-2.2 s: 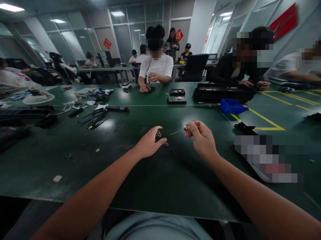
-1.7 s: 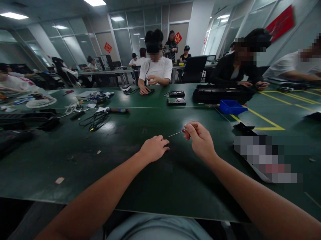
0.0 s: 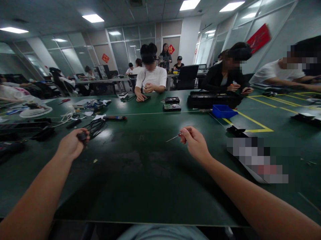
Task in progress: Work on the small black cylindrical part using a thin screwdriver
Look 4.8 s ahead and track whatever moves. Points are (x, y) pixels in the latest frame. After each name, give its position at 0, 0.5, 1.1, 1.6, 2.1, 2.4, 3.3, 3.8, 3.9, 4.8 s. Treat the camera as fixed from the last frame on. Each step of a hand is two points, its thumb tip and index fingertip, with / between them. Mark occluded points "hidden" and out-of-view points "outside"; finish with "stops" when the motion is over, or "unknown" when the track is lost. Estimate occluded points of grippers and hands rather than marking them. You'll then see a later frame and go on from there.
thin screwdriver with red handle: (179, 135) (178, 136) (178, 136) (177, 128) (177, 134) (179, 138) (175, 137) (172, 142) stops
small black cylindrical part: (82, 137) hidden hidden hidden (99, 136) (141, 135) (155, 144) stops
right hand: (183, 129)/(180, 134) (182, 129)/(180, 134) (180, 130)/(179, 135) (179, 128)/(176, 127) (181, 132)/(180, 131) (182, 130)/(180, 135) (179, 133)/(177, 133) (174, 140)/(177, 143) (175, 140)/(174, 140) (176, 139)/(174, 138)

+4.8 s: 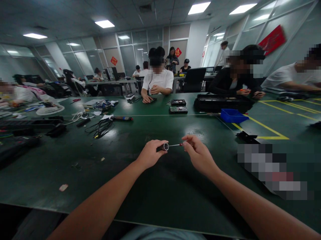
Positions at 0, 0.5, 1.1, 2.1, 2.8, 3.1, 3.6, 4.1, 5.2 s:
small black cylindrical part: (163, 147) (163, 148) (165, 147) (164, 148) (163, 148) (163, 148) (163, 147) (164, 148) (154, 136)
small round metal-rimmed cap: (166, 147) (166, 148) (168, 147) (167, 148) (166, 147) (166, 147) (166, 146) (167, 149) (173, 156)
left hand: (166, 152)/(170, 143) (166, 152)/(169, 143) (167, 152)/(171, 144) (167, 153)/(170, 144) (166, 153)/(169, 144) (166, 152)/(170, 144) (166, 152)/(170, 144) (166, 152)/(170, 144) (160, 139)/(160, 135)
right hand: (183, 142)/(181, 141) (184, 140)/(181, 143) (188, 136)/(187, 140) (182, 141)/(183, 144) (184, 142)/(178, 147) (183, 143)/(179, 140) (184, 141)/(183, 140) (188, 136)/(187, 140) (187, 138)/(185, 140)

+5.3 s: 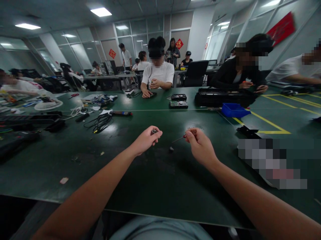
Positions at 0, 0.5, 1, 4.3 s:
small black cylindrical part: (154, 132) (158, 141) (161, 149) hidden
small round metal-rimmed cap: (172, 149) (170, 149) (165, 151) hidden
left hand: (161, 133)/(161, 133) (172, 152)/(172, 148) (166, 156)/(167, 152) unknown

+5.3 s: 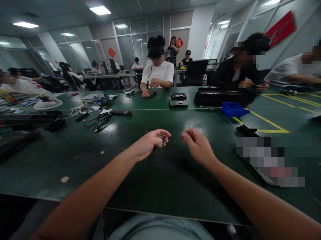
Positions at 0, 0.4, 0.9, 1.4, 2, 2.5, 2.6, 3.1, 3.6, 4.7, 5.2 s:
left hand: (160, 146)/(170, 137) (165, 147)/(173, 143) (165, 145)/(168, 136) (166, 145)/(169, 135) (166, 145)/(168, 135) (165, 145)/(169, 136) (165, 145)/(168, 136) (167, 147)/(171, 138) (166, 145)/(169, 135) (168, 147)/(171, 137) (166, 147)/(169, 138)
right hand: (183, 133)/(182, 136) (183, 134)/(181, 136) (187, 132)/(184, 132) (186, 132)/(184, 131) (186, 131)/(183, 132) (182, 134)/(184, 139) (182, 136)/(182, 138) (185, 135)/(182, 130) (185, 133)/(185, 134) (189, 131)/(186, 134) (186, 133)/(184, 136)

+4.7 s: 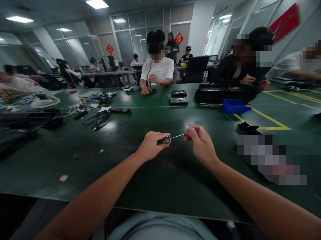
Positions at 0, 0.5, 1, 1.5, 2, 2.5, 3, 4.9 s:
thin screwdriver with red handle: (184, 134) (183, 135) (182, 136) (182, 136) (183, 137) (183, 137) (181, 138) (179, 139)
small black cylindrical part: (165, 140) (163, 141) (164, 142) (163, 139) (160, 131) (151, 127) (144, 124) hidden
left hand: (168, 145)/(171, 135) (166, 145)/(169, 136) (167, 147)/(170, 138) (166, 144)/(168, 137) (166, 132)/(165, 130) (170, 145)/(169, 141) (149, 126)/(150, 124) unknown
right hand: (190, 128)/(187, 132) (186, 131)/(185, 133) (186, 131)/(184, 134) (186, 131)/(184, 134) (185, 132)/(183, 135) (185, 133)/(183, 135) (183, 134)/(181, 136) (182, 135)/(179, 137)

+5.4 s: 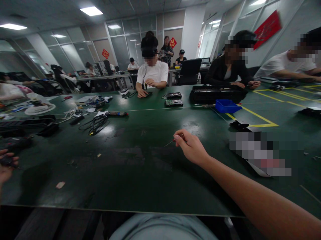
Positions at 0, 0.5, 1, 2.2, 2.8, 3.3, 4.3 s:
small black cylindrical part: hidden (33, 151) (111, 133) (159, 140) stops
small round metal-rimmed cap: hidden hidden (113, 133) (162, 140) stops
right hand: (175, 136)/(174, 138) (175, 136)/(173, 139) (175, 137)/(172, 136) (180, 132)/(177, 132) (178, 132)/(178, 135) (177, 136)/(176, 137) (180, 133)/(178, 131)

